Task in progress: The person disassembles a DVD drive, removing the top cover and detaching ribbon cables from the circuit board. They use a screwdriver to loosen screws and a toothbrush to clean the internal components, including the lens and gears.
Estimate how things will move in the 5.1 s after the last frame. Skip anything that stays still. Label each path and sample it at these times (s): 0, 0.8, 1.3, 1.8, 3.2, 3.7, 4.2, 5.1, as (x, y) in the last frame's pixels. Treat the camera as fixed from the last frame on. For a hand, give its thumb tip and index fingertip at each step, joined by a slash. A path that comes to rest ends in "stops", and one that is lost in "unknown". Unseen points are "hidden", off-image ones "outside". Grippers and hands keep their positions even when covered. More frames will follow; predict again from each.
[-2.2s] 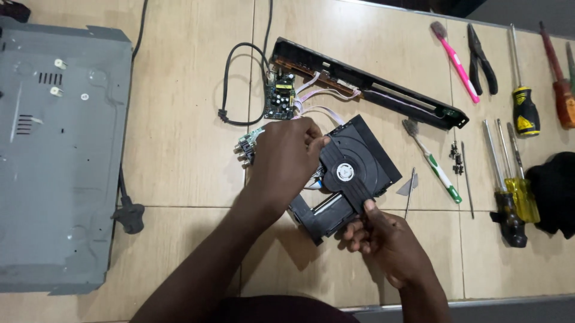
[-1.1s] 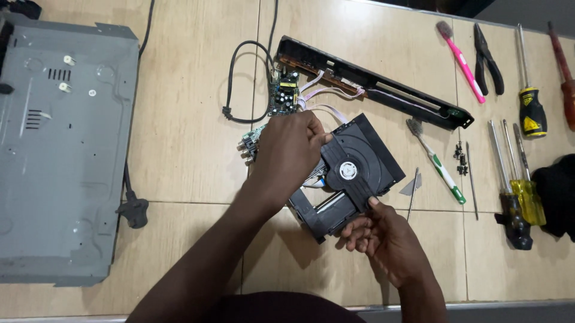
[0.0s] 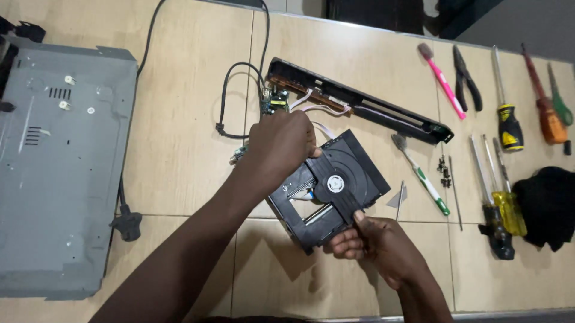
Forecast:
black DVD drive mechanism: (330, 191) (333, 193) (334, 191) (333, 189) (332, 194) (335, 195) (342, 192) (342, 192)
left hand: (320, 154)/(309, 150) (315, 157)/(311, 154) (312, 155)/(313, 148) (299, 144)/(308, 160) (313, 180)/(315, 151) (308, 178)/(319, 159) (212, 236)/(215, 222) (328, 278)/(280, 208)
right hand: (356, 211)/(335, 239) (370, 212)/(347, 236) (361, 214)/(335, 241) (361, 212)/(342, 237) (364, 215)/(338, 236) (361, 212)/(346, 230) (403, 291)/(385, 287) (389, 240)/(411, 211)

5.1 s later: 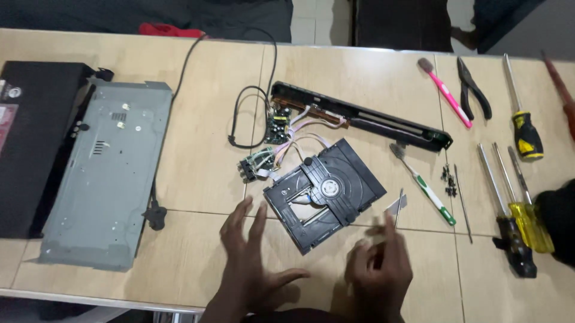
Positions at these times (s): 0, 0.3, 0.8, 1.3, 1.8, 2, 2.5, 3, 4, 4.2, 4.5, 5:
black DVD drive mechanism: (324, 195) (324, 195) (323, 195) (325, 194) (322, 191) (320, 186) (301, 161) (306, 165) (320, 141) (326, 137) (327, 146) (322, 177)
left hand: (311, 275)/(263, 205) (339, 240)/(321, 166) (278, 178)/(305, 160) (282, 170)/(311, 161) (290, 171)/(309, 159) (287, 166)/(303, 155) (272, 135)/(290, 143) (288, 162)/(297, 146) (283, 158)/(293, 144) (294, 146)/(284, 152) (290, 134)/(289, 137) (302, 146)/(294, 152)
right hand: (368, 242)/(388, 213) (380, 221)/(392, 192) (348, 231)/(350, 219) (348, 232)/(351, 216) (342, 223)/(346, 215) (350, 212)/(346, 203) (337, 176)/(336, 154) (341, 175)/(344, 149) (377, 156)/(380, 139) (376, 155)/(378, 146) (376, 164)/(372, 161) (356, 191)/(349, 194)

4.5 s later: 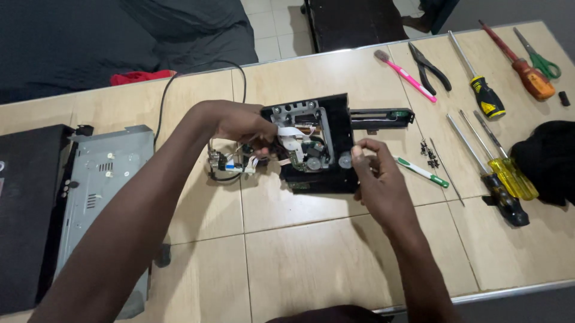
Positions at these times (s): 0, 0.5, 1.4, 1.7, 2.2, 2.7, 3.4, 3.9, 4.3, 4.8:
black DVD drive mechanism: (311, 144) (314, 175) (313, 192) (314, 192) (314, 193) (316, 190) (313, 186) (308, 185) stops
left hand: (274, 141)/(274, 145) (288, 151)/(282, 158) (280, 175)/(277, 166) (281, 175)/(275, 166) (283, 177)/(273, 170) (307, 163)/(279, 170) (257, 153)/(251, 141) (314, 249)/(257, 195) (317, 242)/(260, 195) (320, 240)/(260, 198)
right hand: (358, 149)/(355, 148) (348, 180)/(343, 185) (348, 201)/(343, 212) (348, 204)/(344, 211) (342, 221)/(348, 204) (345, 220)/(348, 209) (339, 225)/(342, 192) (346, 215)/(340, 193) stops

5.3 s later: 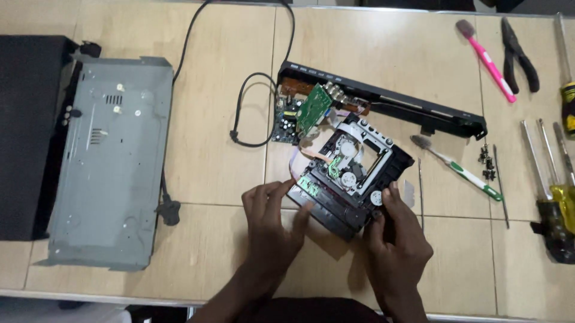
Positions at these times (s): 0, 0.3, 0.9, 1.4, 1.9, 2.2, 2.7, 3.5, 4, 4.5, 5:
black DVD drive mechanism: (350, 176) (349, 178) (343, 181) (354, 174) (349, 175) (344, 174) (335, 174) (342, 166) stops
thin metal rod tool: (421, 195) (421, 195) (421, 195) (421, 195) (421, 205) (419, 199) (406, 195) (332, 239) (331, 236) (331, 234) (338, 231)
left hand: (310, 203)/(294, 183) (292, 194)/(294, 187) (291, 190)/(288, 196) (298, 192)/(291, 193) (296, 191)/(289, 189) (303, 216)/(294, 185) (290, 206)/(291, 184) (287, 193)/(293, 182) (283, 190)/(289, 186) (285, 193)/(290, 184) (288, 193)/(289, 187)
right hand: (384, 216)/(386, 192) (385, 211)/(384, 194) (380, 237)/(379, 227) (347, 232)/(357, 230) (421, 232)/(435, 224) (436, 236)/(436, 232) (399, 220)/(410, 190) (301, 201)/(299, 198) (299, 199)/(296, 197) (298, 199)/(297, 195) (299, 195)/(302, 201)

